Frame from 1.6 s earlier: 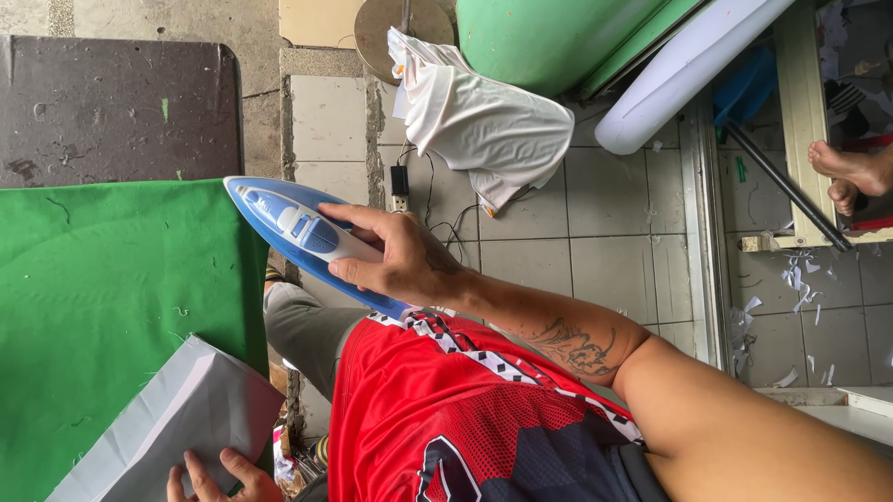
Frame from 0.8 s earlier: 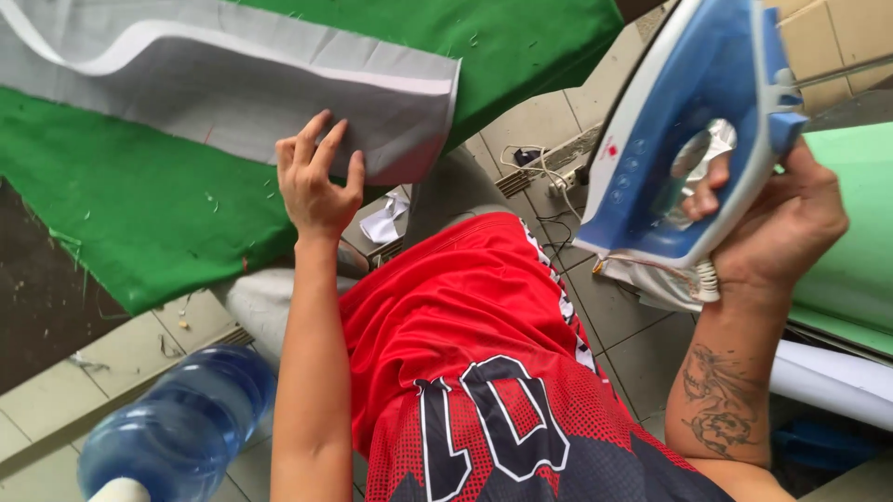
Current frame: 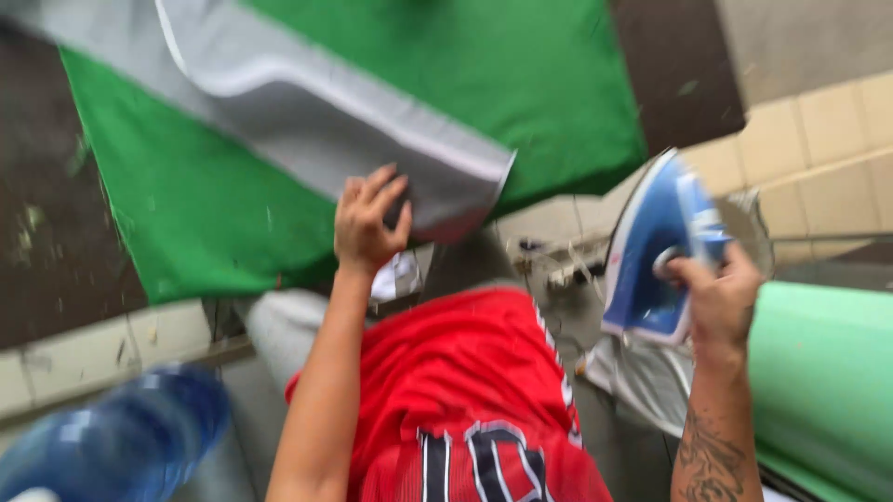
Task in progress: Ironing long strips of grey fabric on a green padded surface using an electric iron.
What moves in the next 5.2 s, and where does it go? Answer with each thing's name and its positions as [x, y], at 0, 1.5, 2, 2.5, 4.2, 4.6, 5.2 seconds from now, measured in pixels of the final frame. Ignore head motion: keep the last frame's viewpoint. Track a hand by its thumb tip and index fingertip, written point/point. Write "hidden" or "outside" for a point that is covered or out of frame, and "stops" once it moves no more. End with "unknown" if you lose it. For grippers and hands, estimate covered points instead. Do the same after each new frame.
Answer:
blue and white electric iron: [666, 251] [593, 90] [576, 108] [569, 115] hidden hidden [615, 170]
narrow white interfacing strip: [265, 67] [265, 67] [265, 67] [265, 67] [265, 67] [265, 67] [259, 91]
left hand: [405, 205]/[403, 180] [404, 206]/[405, 183] [402, 205]/[404, 184] [402, 205]/[404, 183] [56, 35]/[65, 24] unknown
right hand: [666, 260]/[685, 246] [600, 114]/[615, 106] [597, 103]/[614, 96] [595, 107]/[602, 113] unknown

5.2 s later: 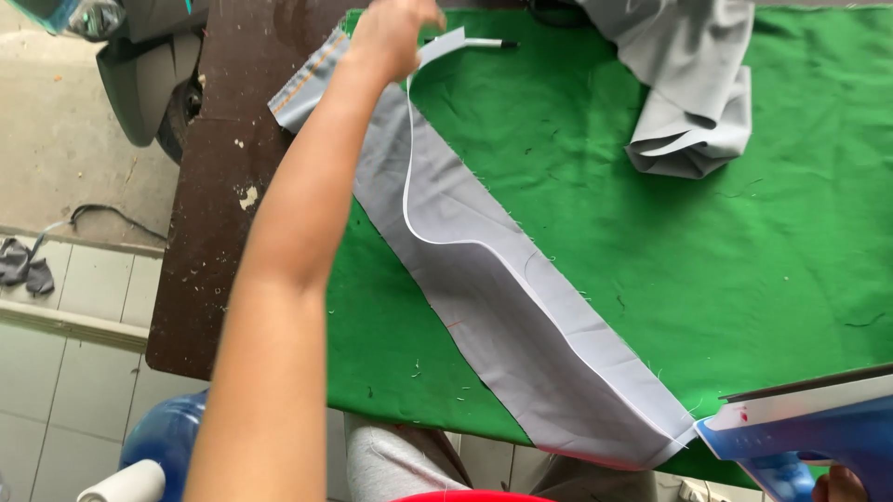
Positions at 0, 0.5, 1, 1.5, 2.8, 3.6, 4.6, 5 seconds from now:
blue and white electric iron: [823, 435] [839, 423] [853, 428] [827, 470] outside outside outside outside
narrow white interfacing strip: [467, 243] [478, 235] [482, 246] [481, 274] [587, 348] stops
left hand: [400, 56]/[438, 48] [398, 167]/[398, 165] [474, 214]/[475, 190] [570, 409]/[579, 382] outside outside outside outside
right hand: [880, 407]/[859, 440] [838, 458]/[846, 475] [845, 468]/[861, 478] [886, 470]/outside outside outside outside outside

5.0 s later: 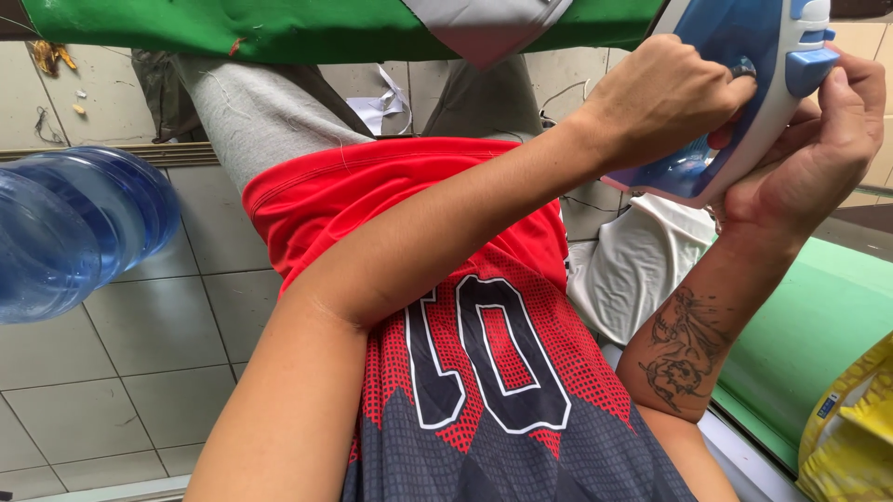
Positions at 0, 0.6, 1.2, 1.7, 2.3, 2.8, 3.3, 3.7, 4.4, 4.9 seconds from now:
blue and white electric iron: [746, 91] [734, 94] [710, 76] [695, 78] [663, 59] [669, 72] [675, 81] [680, 82] [690, 94] [675, 85]
left hand: [722, 100]/[709, 109] [702, 94]/[697, 102] [677, 120]/[700, 76] [546, 15]/outside [559, 13]/outside [546, 31]/outside outside outside outside outside
right hand: [837, 78]/[810, 72] [820, 82]/[797, 79] [810, 82]/[788, 75] [778, 79]/[759, 71] [713, 59]/[706, 43] [717, 69]/[720, 56] [724, 79]/[726, 68] [724, 80]/[729, 70] [734, 99]/[741, 87] [711, 94]/[717, 82]

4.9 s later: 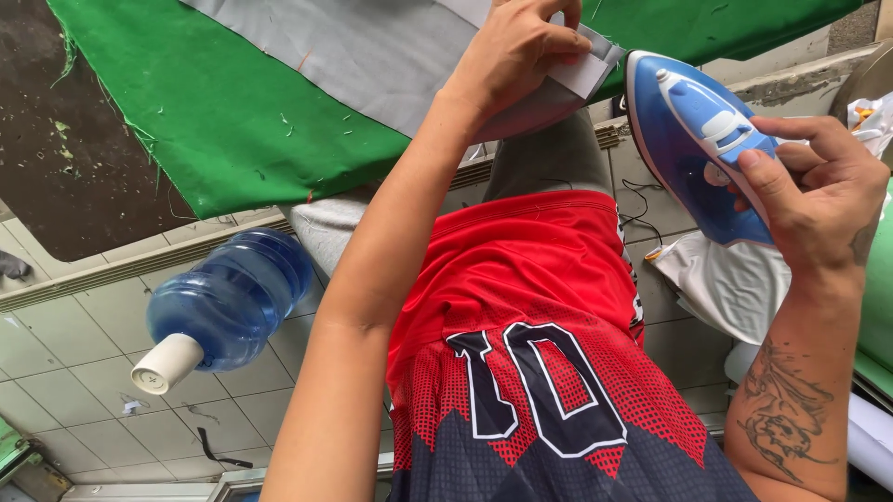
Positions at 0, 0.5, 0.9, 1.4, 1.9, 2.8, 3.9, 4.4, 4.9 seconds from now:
blue and white electric iron: [700, 142] [688, 141] [676, 131] [662, 122] [637, 112] [594, 82] [575, 68] [574, 66] [558, 66]
narrow white interfacing strip: [467, 10] [582, 70] [569, 66] [535, 63] outside stops
left hand: [568, 47]/[584, 60] [572, 44]/[574, 44] [559, 44]/[576, 43] [549, 35]/[548, 40] [512, 20]/outside [473, 18]/[458, 34] unknown
right hand: [744, 150]/[755, 129] [721, 147]/[735, 125] [688, 150]/[722, 113] [674, 143]/[705, 105] [644, 154]/[677, 91] [610, 102]/[620, 37] [591, 88]/[589, 12] [587, 83]/[582, 5] [566, 88]/[570, 1]

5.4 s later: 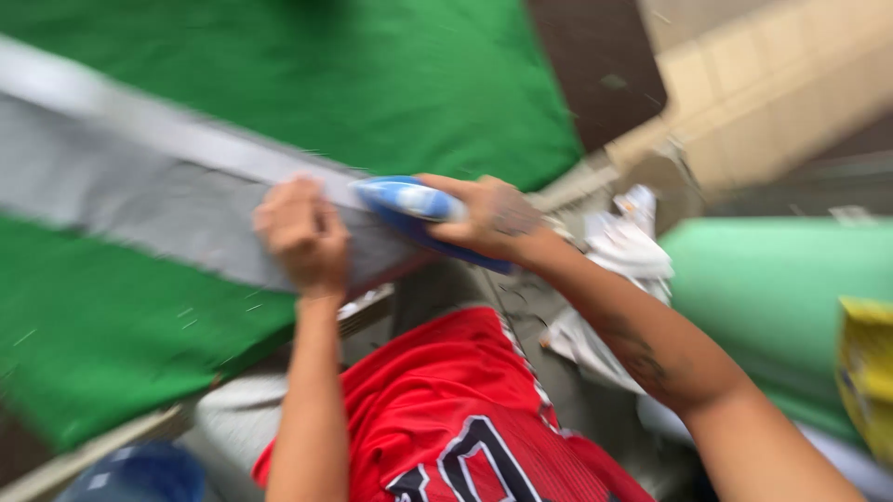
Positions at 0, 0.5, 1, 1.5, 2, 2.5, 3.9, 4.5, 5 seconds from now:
blue and white electric iron: [426, 216] [418, 212] [419, 207] [423, 212] [406, 213] [422, 219] [419, 210] stops
left hand: [320, 200]/[317, 187] [316, 204]/[322, 184] [310, 213]/[324, 186] [306, 214]/[321, 187] [310, 218]/[308, 185] [298, 209]/[299, 181] stops
right hand: [433, 232]/[421, 180] [429, 228]/[416, 179] [435, 229]/[416, 181] [439, 231]/[418, 185] [423, 222]/[400, 180] [434, 225]/[421, 186] [421, 206]/[403, 169] [417, 214]/[395, 175] [413, 209]/[408, 175]

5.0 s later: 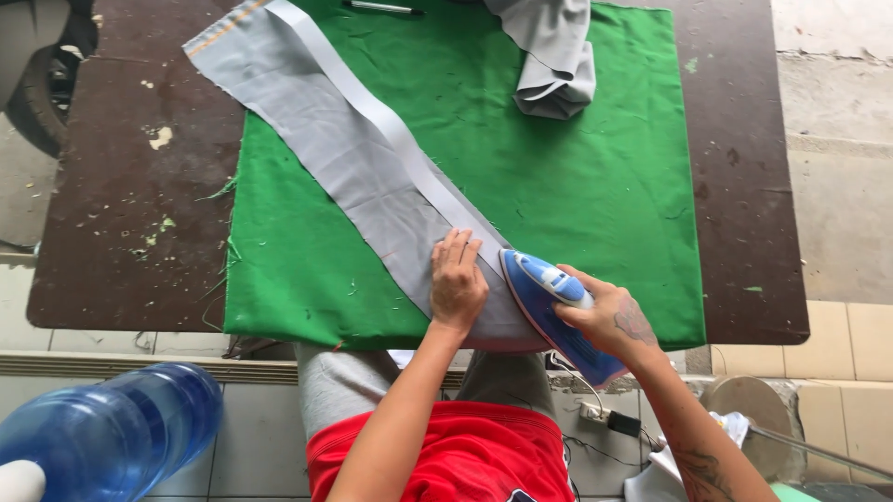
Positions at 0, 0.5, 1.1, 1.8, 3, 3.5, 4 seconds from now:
blue and white electric iron: [555, 307] [552, 305] [550, 300] [547, 300] [539, 293] [544, 293] [551, 303]
left hand: [468, 261]/[480, 243] [468, 259]/[479, 243] [469, 258]/[479, 243] [467, 259]/[477, 240] [462, 251]/[473, 234] [458, 239]/[464, 221] unknown
right hand: [554, 304]/[559, 278] [552, 302]/[560, 290] [553, 297]/[559, 269] [555, 304]/[541, 272] [543, 295]/[537, 264] [548, 296]/[541, 264] [553, 301]/[542, 271]

